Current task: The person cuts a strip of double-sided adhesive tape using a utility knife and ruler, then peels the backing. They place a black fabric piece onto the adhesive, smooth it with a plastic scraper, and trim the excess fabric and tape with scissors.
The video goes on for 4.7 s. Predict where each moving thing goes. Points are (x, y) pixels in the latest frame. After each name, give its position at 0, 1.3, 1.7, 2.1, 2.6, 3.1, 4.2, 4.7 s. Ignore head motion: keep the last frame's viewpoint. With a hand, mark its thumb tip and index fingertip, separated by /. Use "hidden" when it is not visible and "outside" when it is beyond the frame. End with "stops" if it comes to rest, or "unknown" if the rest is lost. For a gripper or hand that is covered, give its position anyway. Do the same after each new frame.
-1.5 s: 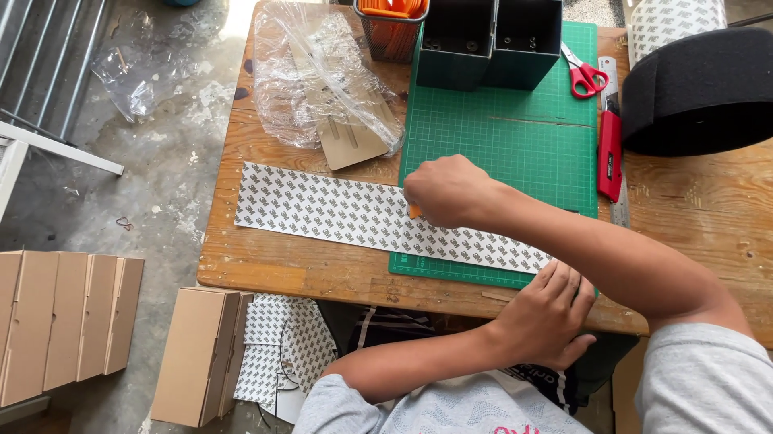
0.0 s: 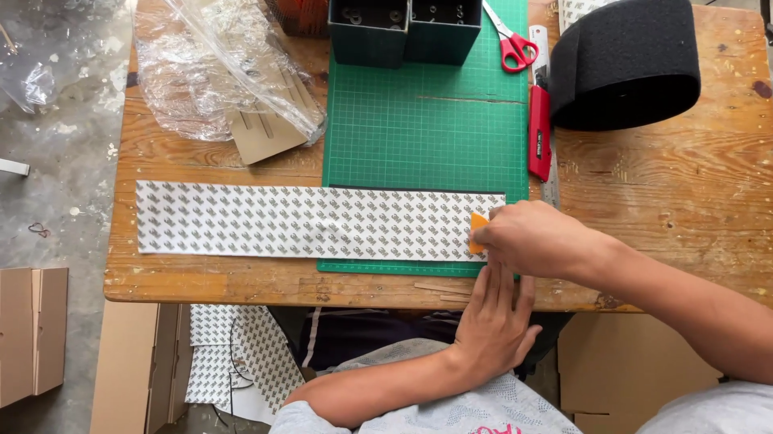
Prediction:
orange plastic scraper: (478, 231) (328, 238) (305, 229) (463, 210) (535, 251) (511, 250) (365, 231) (415, 224)
white printed adhesive tape strip with black fabric backing: (321, 223) (262, 239) (262, 239) (327, 212) (379, 214) (372, 211) (327, 216) (355, 224)
left hand: (537, 328)/(529, 268) (509, 311)/(513, 290) (506, 316)/(513, 284) (547, 332)/(546, 285) (568, 358)/(582, 295) (558, 349)/(559, 305) (525, 334)/(533, 298) (466, 301)/(470, 290)
right hand: (496, 246)/(483, 250) (358, 235)/(349, 249) (315, 235)/(318, 243) (470, 222)/(454, 207) (545, 273)/(534, 261) (549, 283)/(520, 268) (392, 246)/(383, 249) (425, 235)/(423, 235)

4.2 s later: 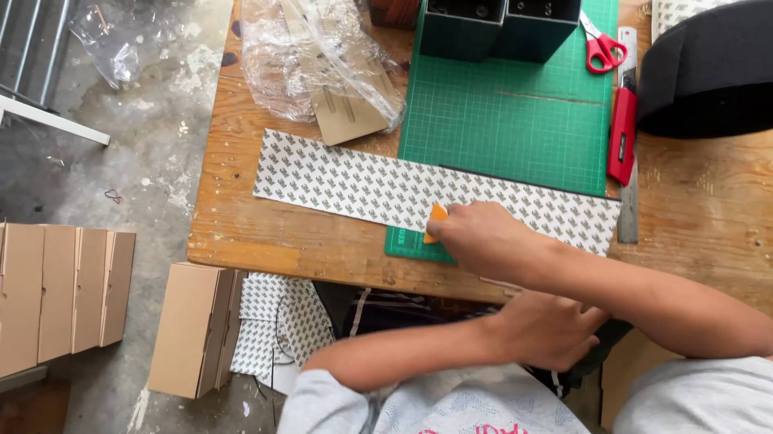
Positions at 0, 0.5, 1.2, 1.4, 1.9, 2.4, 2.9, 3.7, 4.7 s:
orange plastic scraper: (436, 221) (492, 216) (442, 213) (418, 206) (483, 209) (422, 195) (467, 193) (479, 175) (600, 181)
white printed adhesive tape strip with black fabric backing: (429, 197) (449, 208) (428, 192) (408, 191) (426, 187) (416, 191) (439, 191) (447, 209) (433, 262)
left hand: (595, 338)/(607, 303) (537, 298)/(542, 288) (555, 321)/(544, 278) (557, 315)/(550, 269) (555, 312)/(550, 256) (557, 316)/(554, 260) (561, 312)/(559, 251) (554, 298)/(563, 252) (465, 245)/(449, 199)
right hand: (462, 237)/(452, 240) (503, 228)/(498, 229) (473, 222)/(450, 230) (439, 216)/(444, 229) (491, 224)/(487, 226) (435, 207)/(429, 208) (480, 197)/(470, 199) (479, 183)/(467, 181) (598, 197)/(592, 150)

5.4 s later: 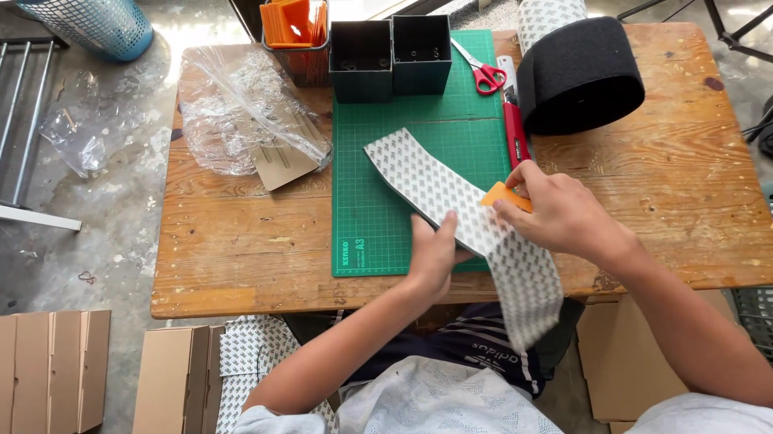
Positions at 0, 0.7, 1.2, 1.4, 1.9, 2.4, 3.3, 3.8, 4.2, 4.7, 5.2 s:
orange plastic scraper: (505, 198) (490, 195) (462, 226) (461, 223) (434, 212) (371, 181) (470, 211) (433, 202) (376, 193) (365, 137) (456, 200)
white printed adhesive tape strip with black fabric backing: (478, 224) (493, 223) (498, 195) (501, 196) (501, 200) (489, 194) (481, 191) (493, 197) (455, 218) (483, 226) (490, 241)
left hand: (452, 212)/(439, 210) (465, 216)/(448, 224) (526, 299)/(502, 253) (520, 290)/(495, 246) (516, 293)/(493, 250) (508, 291)/(483, 244) (516, 286)/(495, 245) (513, 287)/(486, 266) (505, 288)/(487, 231) (503, 278)/(492, 238) (495, 264)/(484, 230)
right hand: (500, 200)/(516, 188) (484, 207)/(500, 185) (468, 233)/(466, 231) (489, 242)/(473, 240) (463, 227)/(438, 227) (388, 194)/(381, 207) (485, 223)/(468, 229) (465, 224)/(451, 227) (402, 195)/(398, 197) (364, 141)/(356, 136) (463, 211)/(457, 218)

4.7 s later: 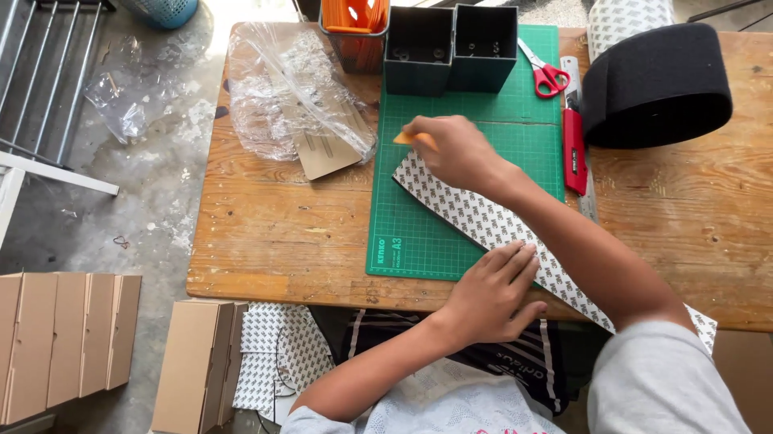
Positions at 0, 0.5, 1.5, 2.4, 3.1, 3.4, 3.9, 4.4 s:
orange plastic scraper: (415, 139) (502, 212) (392, 156) (488, 208) (405, 170) (449, 154) (489, 178) (411, 144)
white printed adhesive tape strip with black fabric backing: (531, 245) (537, 262) (524, 255) (537, 265) (535, 258) (540, 244) (538, 242) (528, 230)
left hand: (549, 302)/(540, 259) (541, 287)/(531, 248) (534, 289)/(526, 245) (549, 304)/(532, 248) (549, 306)/(527, 243) (546, 300)/(532, 241) (544, 301)/(524, 227) (541, 293)/(524, 226)
right hand: (414, 143)/(406, 136) (509, 225)/(500, 230) (415, 162)/(408, 161) (505, 222)/(488, 227) (434, 171)/(422, 176) (448, 161)/(447, 159) (490, 189)/(490, 195) (434, 144)/(426, 151)

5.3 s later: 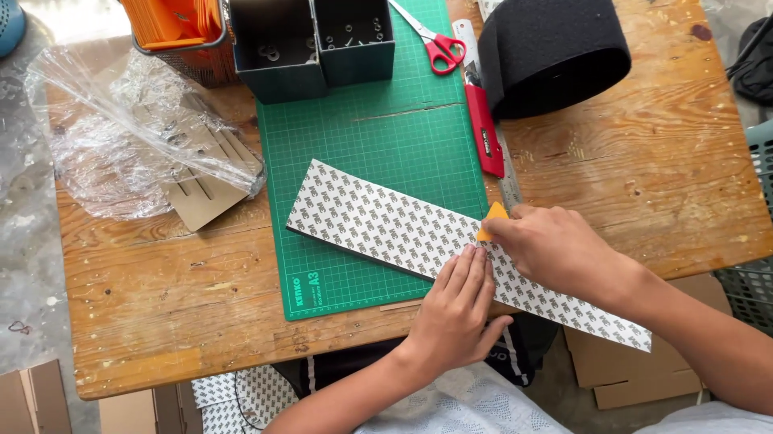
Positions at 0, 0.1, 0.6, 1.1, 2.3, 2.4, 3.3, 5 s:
orange plastic scraper: (494, 219) (489, 220) (428, 191) (291, 166) (455, 264) (451, 264) hidden (362, 245)
white printed adhesive tape strip with black fabric backing: (465, 244) (464, 243) (451, 246) (453, 245) (458, 237) (457, 237) (470, 236) (502, 206)
left hand: (513, 317)/(492, 263) (514, 319)/(493, 262) (508, 330)/(487, 267) (497, 324)/(483, 275) (529, 343)/(515, 291) (530, 344)/(517, 292) (513, 350)/(502, 315) (454, 307)/(436, 271)
right hand: (506, 241)/(497, 235) (495, 239)/(487, 231) (428, 208)/(440, 210) (294, 167)/(290, 165) (476, 287)/(457, 282) (473, 289)/(456, 281) (300, 202)/(289, 230) (379, 270)/(366, 259)

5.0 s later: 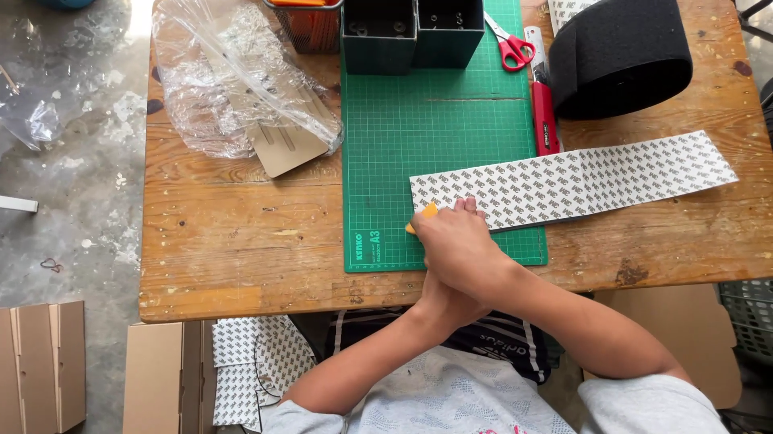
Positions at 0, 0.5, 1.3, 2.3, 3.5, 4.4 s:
orange plastic scraper: (423, 216) (482, 167) (508, 149) (478, 172) (395, 113) (437, 112)
white printed adhesive tape strip with black fabric backing: (575, 184) (550, 176) (514, 187) (529, 183) (539, 178) (528, 204)
left hand: (517, 273)/(500, 241) (467, 266)/(436, 218) (526, 241)/(504, 193) (530, 267)/(499, 222) (505, 256)/(500, 223) (461, 231)/(448, 217)
right hand: (437, 240)/(424, 230) (481, 179)/(475, 175) (518, 167)/(513, 166) (488, 180)/(486, 184) (406, 129)/(402, 119) (513, 186)/(510, 175)

